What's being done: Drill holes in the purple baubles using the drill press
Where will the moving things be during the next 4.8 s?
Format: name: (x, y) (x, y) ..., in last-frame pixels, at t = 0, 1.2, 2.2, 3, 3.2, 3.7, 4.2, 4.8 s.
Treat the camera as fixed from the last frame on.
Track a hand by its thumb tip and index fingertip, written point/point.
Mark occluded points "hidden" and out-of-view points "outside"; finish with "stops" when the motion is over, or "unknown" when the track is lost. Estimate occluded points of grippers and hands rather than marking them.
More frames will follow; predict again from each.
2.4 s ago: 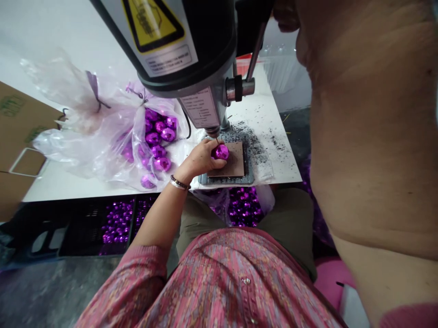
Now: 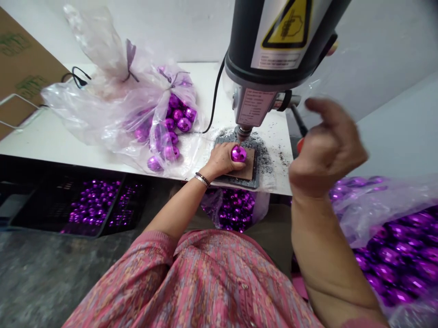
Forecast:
drill press lever with red knob: (300, 126) (324, 101) (321, 100) (315, 109) (308, 115) (300, 120) (290, 130) hidden
purple bauble: (172, 153) (173, 150) (228, 150) (237, 153) (237, 153) (237, 153) (237, 155) (241, 192)
left hand: (240, 164)/(238, 148) (176, 156)/(170, 146) (235, 155)/(231, 143) (241, 163)/(239, 150) (240, 164)/(239, 151) (240, 164)/(240, 149) (240, 163)/(239, 148) (239, 196)/(239, 164)
right hand: (328, 125)/(306, 92) (365, 58)/(318, 59) (362, 58)/(314, 81) (350, 86)/(298, 90) (317, 119)/(294, 102) (306, 136)/(285, 117) (294, 146)/(279, 128) unknown

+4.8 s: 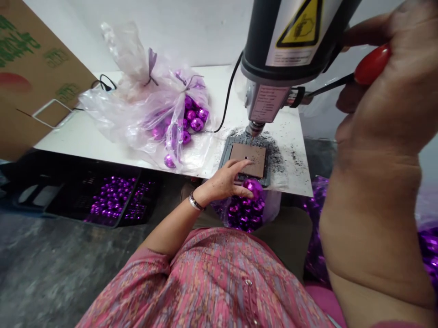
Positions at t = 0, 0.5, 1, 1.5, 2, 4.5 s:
purple bauble: (170, 161) (168, 153) (166, 147) (192, 146) (224, 158) (250, 153)
left hand: (250, 194)/(251, 163) (178, 154)/(180, 145) (167, 160)/(171, 152) (190, 136)/(190, 135) (229, 156)/(226, 154) (257, 160)/(249, 150)

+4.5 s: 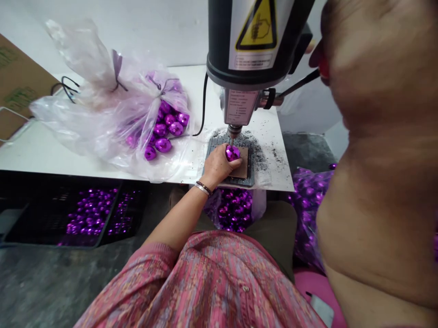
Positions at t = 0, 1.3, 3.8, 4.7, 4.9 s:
drill press lever with red knob: hidden (285, 122) hidden (306, 98) (301, 99)
purple bauble: (163, 145) (163, 145) (196, 151) (227, 152) (230, 153)
left hand: (240, 160)/(231, 150) (239, 160)/(232, 150) (203, 155)/(198, 147) (232, 160)/(229, 144) (235, 163)/(234, 148)

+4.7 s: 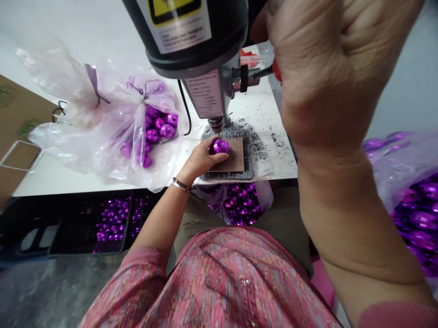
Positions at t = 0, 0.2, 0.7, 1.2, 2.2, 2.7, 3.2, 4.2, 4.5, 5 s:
drill press lever with red knob: (268, 71) (267, 74) (259, 96) (255, 112) hidden hidden (270, 66) (268, 69) (267, 72) (268, 76)
purple bauble: (220, 148) (222, 148) (219, 149) (219, 150) (217, 179) hidden hidden hidden hidden hidden
purple bauble: (145, 160) (145, 160) (145, 160) (145, 160) (145, 160) (158, 156) (175, 151) (219, 147) (221, 147) (215, 145)
left hand: (226, 155)/(222, 139) (230, 157)/(227, 141) (232, 156)/(228, 145) (231, 157)/(225, 138) (238, 187)/(234, 158) (150, 155)/(147, 152) (174, 148)/(175, 143) (222, 157)/(219, 138) (226, 156)/(222, 137) (221, 151)/(218, 138)

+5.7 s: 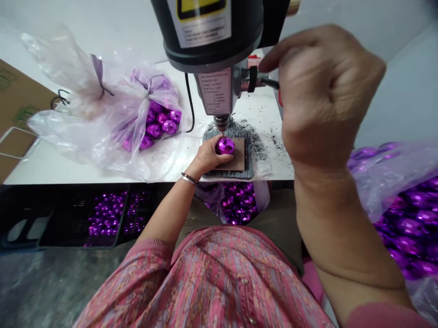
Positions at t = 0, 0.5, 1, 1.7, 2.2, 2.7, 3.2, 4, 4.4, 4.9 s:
drill press lever with red knob: (272, 84) (266, 99) (268, 108) (284, 72) (282, 73) (280, 74) (278, 76) (280, 74) (269, 85) (266, 101)
purple bauble: (226, 147) (226, 147) (226, 148) (237, 208) hidden hidden hidden hidden hidden hidden
purple bauble: (169, 128) (169, 128) (169, 128) (169, 128) (172, 129) (181, 137) (208, 147) (223, 147) (226, 147) (226, 147)
left hand: (230, 156)/(227, 138) (231, 157)/(229, 140) (233, 157)/(228, 141) (227, 182)/(222, 155) (172, 125)/(167, 124) (181, 132)/(183, 134) (214, 148)/(205, 141) (226, 156)/(223, 138) (231, 157)/(228, 139) (232, 156)/(228, 139)
right hand: (298, 49)/(256, 75) (277, 112)/(251, 100) (287, 104)/(255, 92) outside/(263, 34) unknown

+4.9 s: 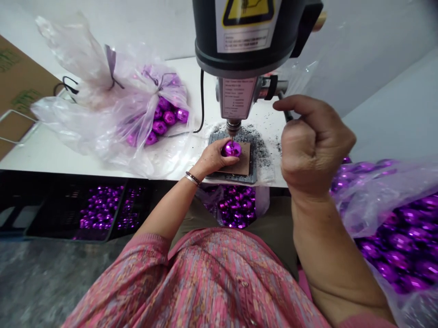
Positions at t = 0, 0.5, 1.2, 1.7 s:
drill press lever with red knob: (287, 110) (294, 107) (309, 82) hidden
left hand: (237, 160)/(234, 142) (238, 160)/(234, 141) (234, 192)/(236, 167) (180, 118)/(185, 111)
right hand: (295, 121)/(271, 105) (329, 93)/(283, 81) (369, 5)/(298, 31) unknown

